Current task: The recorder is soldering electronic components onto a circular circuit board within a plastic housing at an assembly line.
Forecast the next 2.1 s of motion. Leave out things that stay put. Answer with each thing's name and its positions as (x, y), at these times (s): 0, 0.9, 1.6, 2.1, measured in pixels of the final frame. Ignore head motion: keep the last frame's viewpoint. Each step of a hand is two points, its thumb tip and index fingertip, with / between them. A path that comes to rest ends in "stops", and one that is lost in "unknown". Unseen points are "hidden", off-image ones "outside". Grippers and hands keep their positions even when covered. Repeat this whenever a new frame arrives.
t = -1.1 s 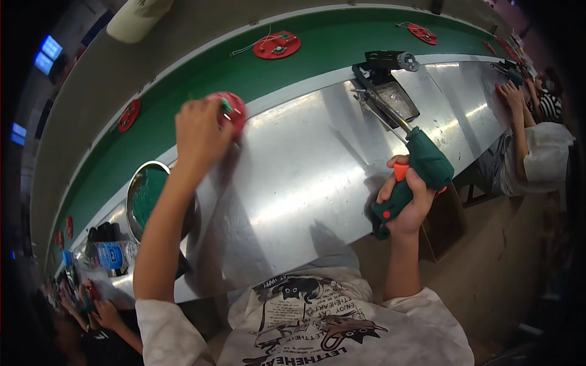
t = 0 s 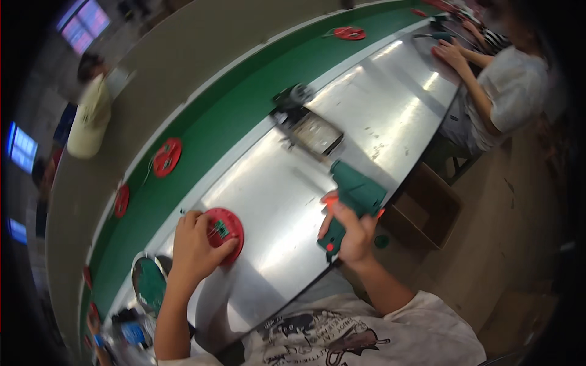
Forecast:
red round plastic housing with circuit board: (222, 235) (220, 261) stops
green soldering gun: (353, 193) (352, 181) (351, 179) (353, 185)
left hand: (233, 240)/(211, 216) (154, 267)/(150, 263) (147, 256)/(147, 252) (131, 263)/(132, 258)
right hand: (341, 201)/(335, 188) (341, 189)/(332, 187) (341, 186)/(331, 185) (341, 198)/(330, 190)

